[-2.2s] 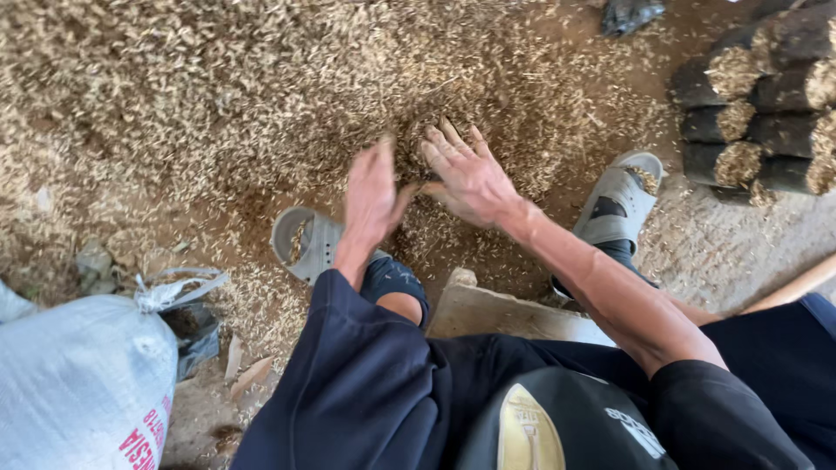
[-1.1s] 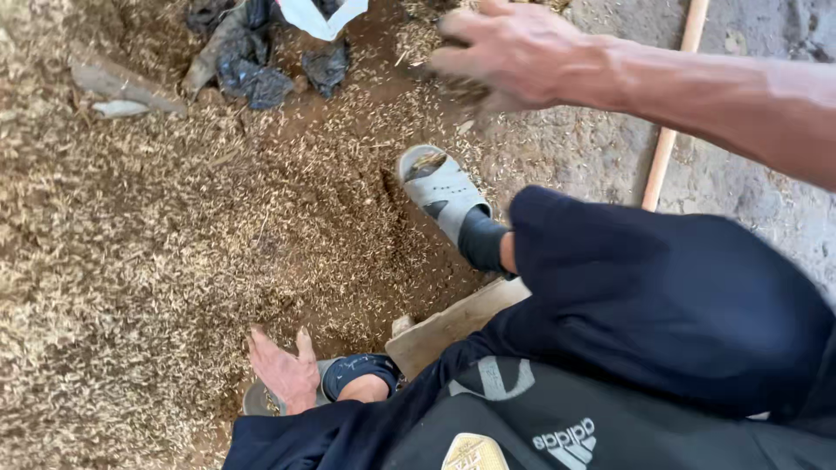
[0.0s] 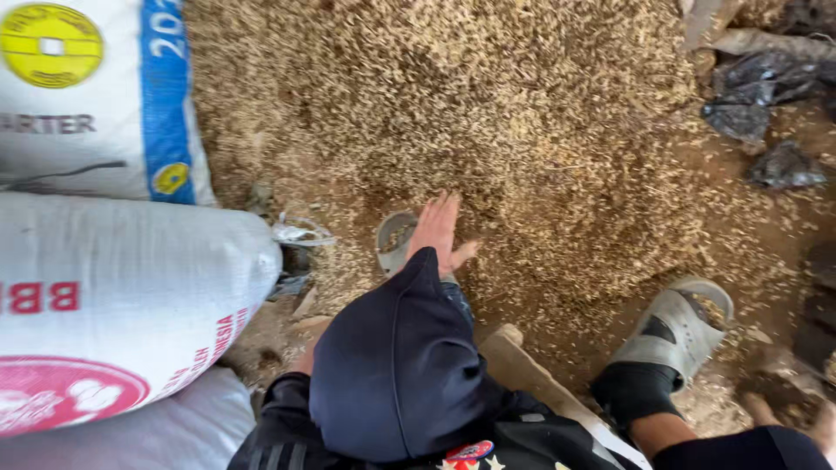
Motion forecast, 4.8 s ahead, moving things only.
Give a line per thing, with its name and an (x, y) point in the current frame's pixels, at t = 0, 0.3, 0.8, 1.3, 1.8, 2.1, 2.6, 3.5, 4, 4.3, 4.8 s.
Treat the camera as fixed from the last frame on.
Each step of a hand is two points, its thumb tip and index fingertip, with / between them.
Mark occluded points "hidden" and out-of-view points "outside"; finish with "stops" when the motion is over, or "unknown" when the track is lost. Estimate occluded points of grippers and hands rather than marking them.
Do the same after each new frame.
black polybag filled with soil and husks: (814, 390) (806, 396) (758, 380) (743, 378) (745, 375) (747, 370) (815, 399) stops
small black plastic seedling bag: hidden hidden hidden hidden hidden hidden hidden (694, 122) (544, 203) (551, 193) (541, 202)
left hand: (479, 240)/(459, 190) (517, 223)/(544, 179) (725, 358)/(734, 330) (743, 381)/(748, 364) (763, 367)/(728, 357) (747, 355)/(716, 339) (450, 106)/(448, 97) (495, 198)/(503, 182) (521, 213)/(526, 211) (531, 209)/(538, 193) (522, 223)/(523, 197)

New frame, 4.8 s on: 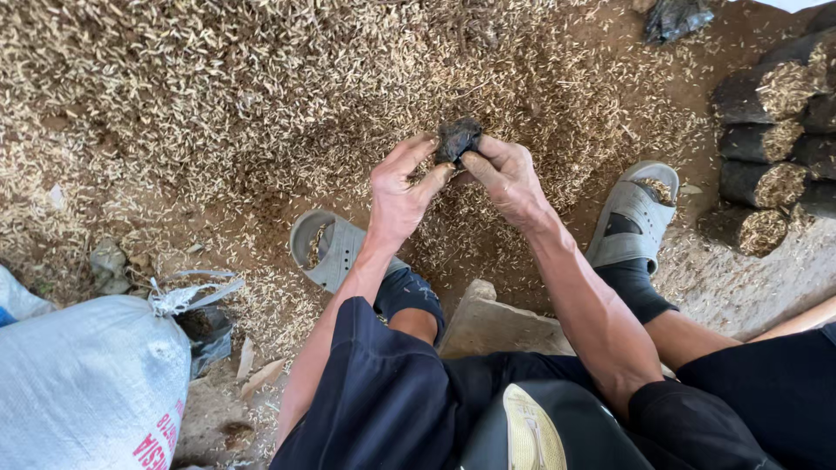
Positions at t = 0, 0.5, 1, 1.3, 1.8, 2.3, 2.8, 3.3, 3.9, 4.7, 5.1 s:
small black plastic seedling bag: (457, 140) (453, 159) (449, 156) (428, 178) (380, 195) (413, 204) (389, 189) (399, 176) (393, 177) (401, 171) (410, 180)
left hand: (446, 170)/(436, 140) (438, 165)/(436, 158) (420, 161)/(413, 161) (412, 171)/(419, 137) (363, 180)/(364, 148) (396, 189)/(404, 158) (370, 178)/(367, 156) (383, 163)/(393, 144) (373, 193)/(373, 166) (392, 173)/(388, 156) (394, 168)/(399, 167)
right hand: (465, 158)/(451, 151) (470, 159)/(466, 154) (485, 160)/(479, 164) (466, 173)/(465, 153) (583, 103)/(610, 85) (486, 77)/(501, 38) (446, 162)/(429, 146) (440, 181)/(420, 156) (423, 142)/(428, 104) (460, 169)/(442, 159) (447, 155)/(431, 146)

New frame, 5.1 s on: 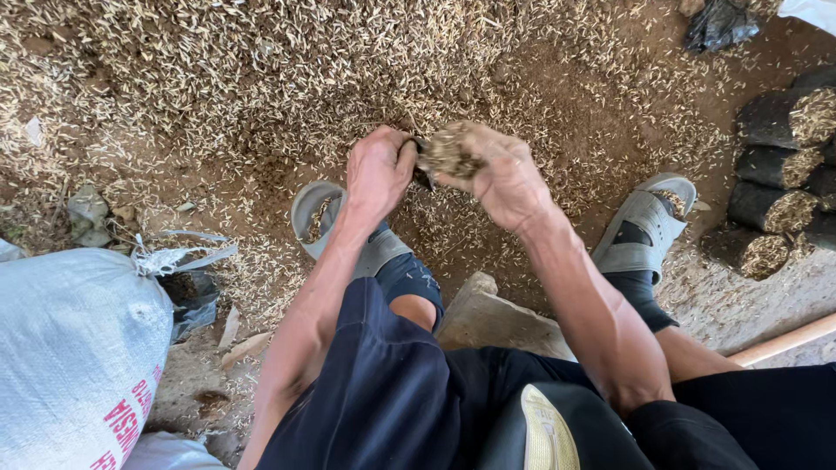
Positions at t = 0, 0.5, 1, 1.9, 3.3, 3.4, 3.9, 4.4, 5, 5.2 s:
small black plastic seedling bag: (421, 162) (416, 151) (410, 171) (408, 174) (374, 155) (368, 160) (438, 143) (433, 148) (434, 137) (438, 145)
left hand: (406, 147)/(410, 146) (406, 160)/(403, 147) (398, 150)/(395, 154) (393, 184)/(378, 175) (347, 170)/(352, 170) (336, 169)/(343, 166) (430, 158)/(409, 153) (418, 161)/(409, 160) (423, 147)/(419, 144) (425, 164)/(407, 158)
right hand: (468, 140)/(451, 129) (428, 147)/(424, 118) (527, 134)/(549, 105) (449, 167)/(450, 138) (412, 125)/(402, 95) (415, 147)/(394, 118) (491, 167)/(488, 148) (502, 137)/(485, 130) (444, 135)/(438, 135) (466, 150)/(460, 147)

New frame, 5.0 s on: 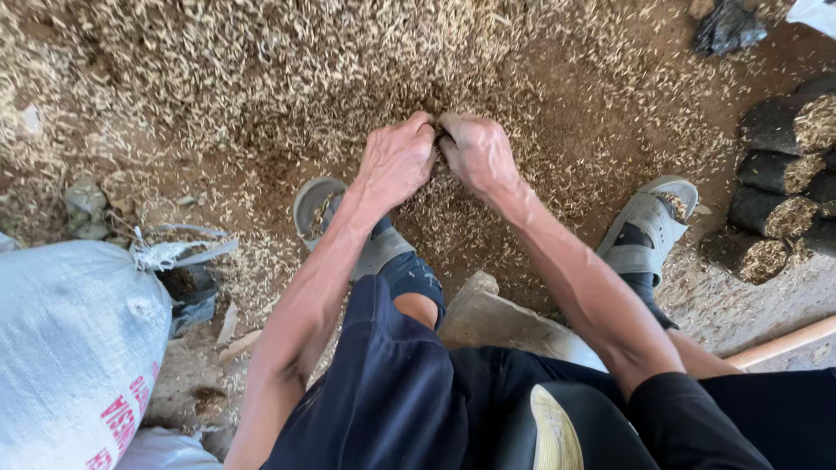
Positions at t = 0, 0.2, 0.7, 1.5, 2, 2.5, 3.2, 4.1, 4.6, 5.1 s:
small black plastic seedling bag: (438, 134) (442, 143) (438, 141) (439, 144) (430, 147) (389, 144) (427, 150) (438, 152) (430, 148) (385, 155)
left hand: (427, 145)/(423, 141) (428, 161)/(410, 155) (420, 157)/(417, 147) (418, 162)/(417, 154) (407, 154)/(401, 162) (356, 157)/(362, 150) (408, 149)/(398, 150) (416, 165)/(415, 160) (412, 161)/(403, 163) (358, 157)/(369, 161)
right hand: (448, 132)/(442, 133) (469, 149)/(463, 145) (441, 137)/(442, 131) (445, 145)/(442, 125) (471, 142)/(489, 104) (516, 149)/(545, 126) (468, 148)/(469, 120) (453, 151)/(439, 130) (445, 163)/(440, 129) (451, 173)/(449, 142)

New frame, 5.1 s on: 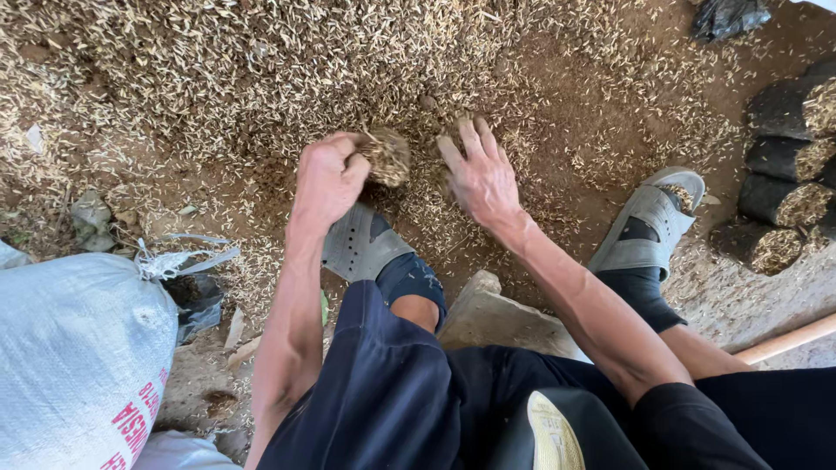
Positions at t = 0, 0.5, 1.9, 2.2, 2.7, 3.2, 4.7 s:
small black plastic seedling bag: (383, 157) (431, 157) (446, 149) (449, 150) (449, 146) (454, 148) (464, 149)
left hand: (356, 160)/(367, 164) (425, 169)/(408, 166) (440, 164)/(435, 148) (439, 141)/(433, 134) (442, 157)/(436, 141) (441, 158)/(433, 142) (446, 148)/(448, 145)
right hand: (451, 172)/(448, 141) (484, 164)/(467, 143) (458, 139)/(461, 131) (474, 138)/(466, 130) (469, 130)/(471, 125) (480, 142)/(482, 138) (470, 154)/(471, 127)

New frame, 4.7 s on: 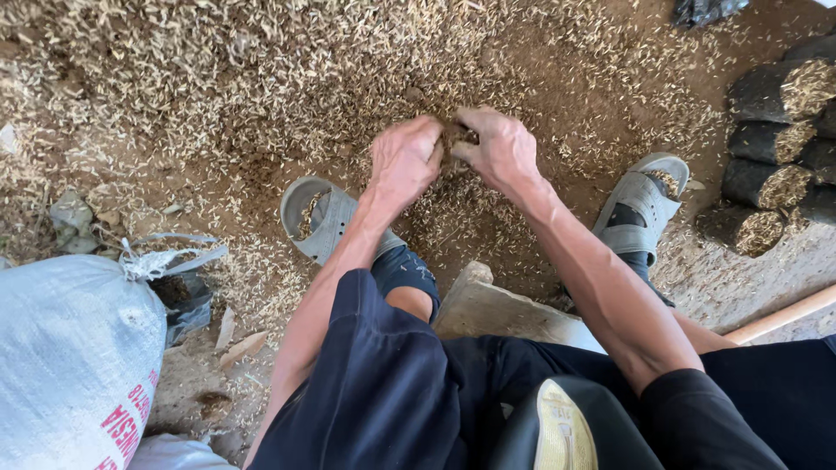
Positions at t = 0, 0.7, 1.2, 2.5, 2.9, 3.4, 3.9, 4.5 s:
small black plastic seedling bag: (452, 141) (418, 140) (450, 144) (514, 117) outside (741, 225) (744, 228) (732, 233)
left hand: (435, 141)/(436, 137) (388, 113)/(392, 107) (423, 168)/(419, 118) (378, 170)/(346, 124) (381, 188)/(407, 131) (688, 225)/(731, 201) (691, 217)/(739, 218) (694, 233)/(732, 225)
right hand: (459, 147)/(459, 119) (412, 209)/(398, 194) (469, 192)/(485, 134) (518, 138)/(486, 127) outside (707, 225)/(796, 225) (714, 237)/(772, 228) (724, 234)/(723, 226)

